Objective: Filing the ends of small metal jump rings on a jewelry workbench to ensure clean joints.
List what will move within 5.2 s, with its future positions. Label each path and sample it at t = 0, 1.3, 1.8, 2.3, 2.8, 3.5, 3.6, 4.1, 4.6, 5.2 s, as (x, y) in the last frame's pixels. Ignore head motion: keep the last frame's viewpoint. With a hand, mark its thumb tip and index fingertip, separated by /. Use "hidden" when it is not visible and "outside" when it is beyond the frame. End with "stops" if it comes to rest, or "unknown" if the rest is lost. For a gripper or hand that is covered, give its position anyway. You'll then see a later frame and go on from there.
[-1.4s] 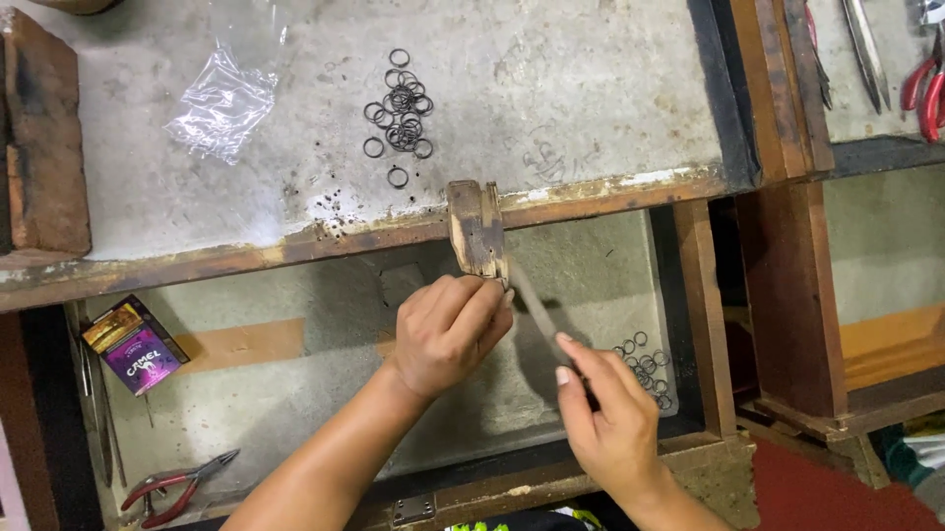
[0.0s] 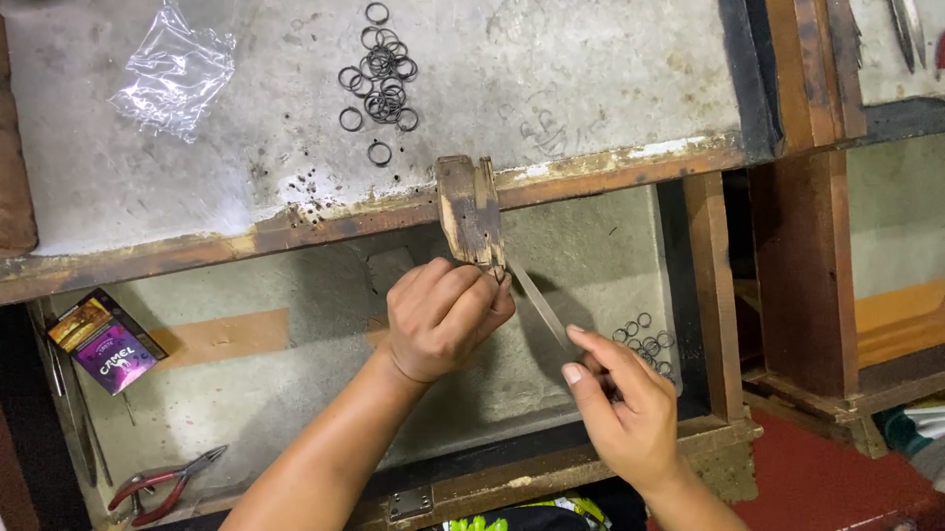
flat metal hand file: (549, 317) (522, 279) (514, 259) (516, 265) (523, 273) (521, 271) (518, 263) (507, 231) (519, 268) (511, 235)
right hand: (571, 374)/(577, 332) (555, 344)/(547, 300) (546, 322)/(533, 278) (553, 336)/(539, 292) (545, 346)/(545, 309) (547, 348)/(537, 305) (542, 338)/(534, 295) (531, 306)/(525, 261) (545, 346)/(538, 301) (537, 316)/(530, 272)

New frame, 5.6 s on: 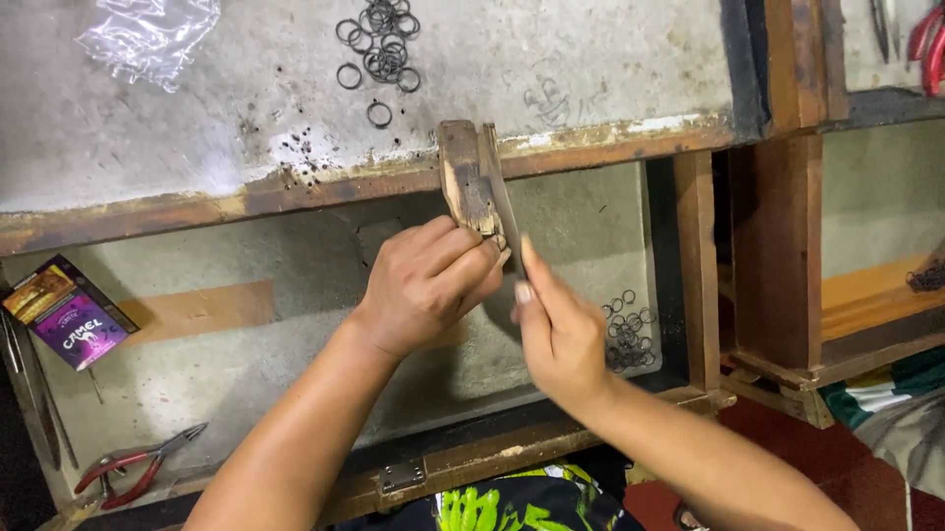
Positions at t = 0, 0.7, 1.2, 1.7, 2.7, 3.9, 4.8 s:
flat metal hand file: (506, 214) (504, 208) (510, 229) (541, 247) (529, 274) (483, 211) (499, 198)
right hand: (528, 295)/(522, 250) (523, 281)/(516, 236) (530, 307)/(526, 265) (566, 300)/(555, 256) (562, 328)/(562, 299) (542, 272)/(519, 245) (544, 264)/(531, 239)

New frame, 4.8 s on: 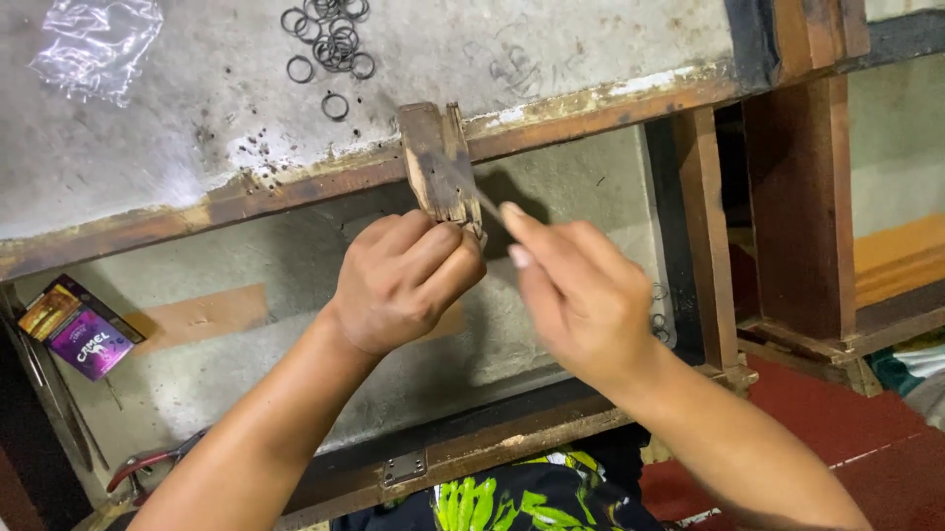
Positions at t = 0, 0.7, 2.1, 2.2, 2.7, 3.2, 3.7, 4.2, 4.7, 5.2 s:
flat metal hand file: (465, 181) (490, 229) (491, 229) (479, 218) (490, 226) (484, 221) (477, 218) (469, 210) (532, 205) (518, 258)
right hand: (521, 249)/(502, 223) (541, 279)/(517, 258) (549, 287)/(529, 268) (543, 277)/(523, 258) (554, 286)/(532, 265) (544, 275)/(523, 256) (539, 271)/(516, 252) (536, 263)/(510, 246) (565, 268)/(552, 232) (557, 319)/(541, 276)

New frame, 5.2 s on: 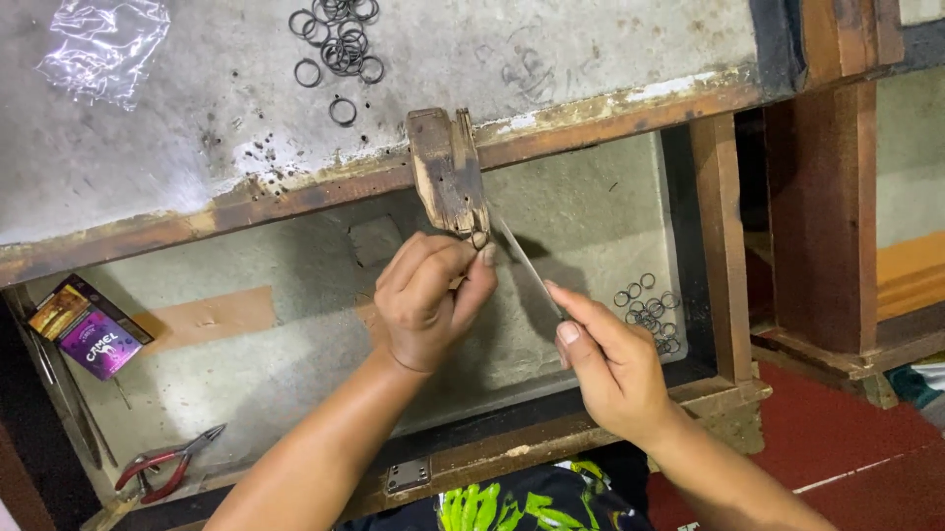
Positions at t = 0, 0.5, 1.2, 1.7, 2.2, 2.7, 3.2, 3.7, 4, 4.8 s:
flat metal hand file: (529, 268) (529, 283) (519, 266) (526, 202) (533, 203) (517, 179) (501, 206) (488, 208) (469, 197) (519, 242)
small dark metal jump ring: (480, 240) (482, 241) (484, 240) (496, 266) (516, 279) (498, 247) (496, 248) (491, 238) stops
left hand: (490, 249)/(475, 259) (491, 248)/(473, 258) (484, 245)/(481, 256) (491, 285)/(495, 277) (502, 290)/(512, 298) (488, 260)/(492, 259) (488, 246)/(487, 268) (482, 242)/(485, 262) stops
right hand: (566, 332)/(551, 287) (564, 347)/(553, 304) (559, 330)/(542, 291) (531, 280)/(517, 236) (515, 266)/(501, 260) (515, 248)/(506, 248) (542, 265)/(528, 248) (534, 263)/(518, 249) (523, 248)/(508, 225) (562, 284)/(555, 276)

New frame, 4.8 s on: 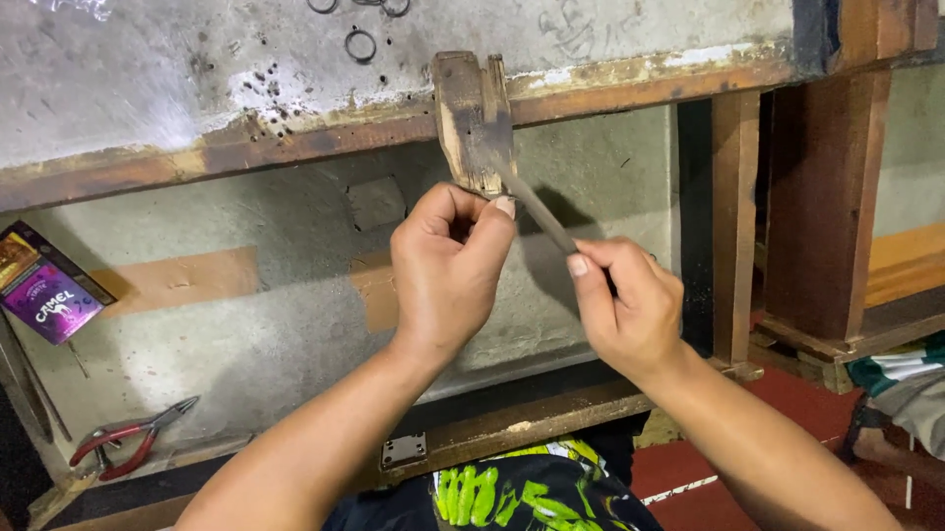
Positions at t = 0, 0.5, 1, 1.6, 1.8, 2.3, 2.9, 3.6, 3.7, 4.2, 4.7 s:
flat metal hand file: (537, 211) (497, 140) (538, 213) (502, 171) (536, 208) (505, 174) (516, 182) (507, 173) (489, 158) (500, 166) (523, 143)
right hand: (580, 258)/(572, 249) (552, 201)/(544, 190) (584, 261)/(577, 253) (558, 229)/(553, 223) (580, 253)/(574, 247) (556, 230)/(552, 220) (564, 236)/(561, 228) (559, 233)/(555, 227) (545, 216)/(540, 211) (557, 226)/(552, 221) (573, 205)/(566, 196)

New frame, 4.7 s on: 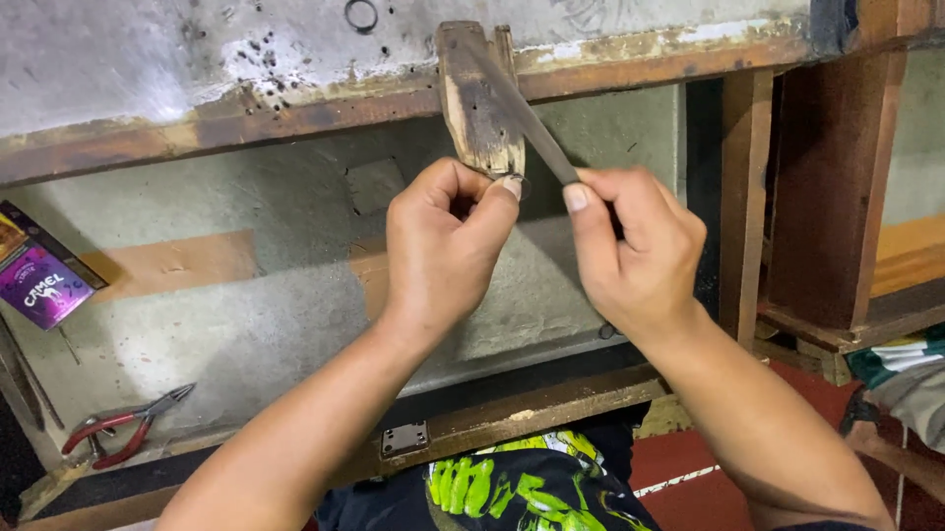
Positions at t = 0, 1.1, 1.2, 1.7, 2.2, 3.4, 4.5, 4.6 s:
flat metal hand file: (529, 122) (535, 153) (552, 172) (545, 190) (556, 192) (495, 140) (547, 88) (557, 96)
right hand: (581, 187)/(572, 178) (590, 214)/(584, 203) (602, 225)/(596, 216) (589, 236)/(585, 230) (601, 240)/(592, 232) (557, 194)/(552, 186) (580, 172)/(576, 158) (567, 200)/(564, 177)

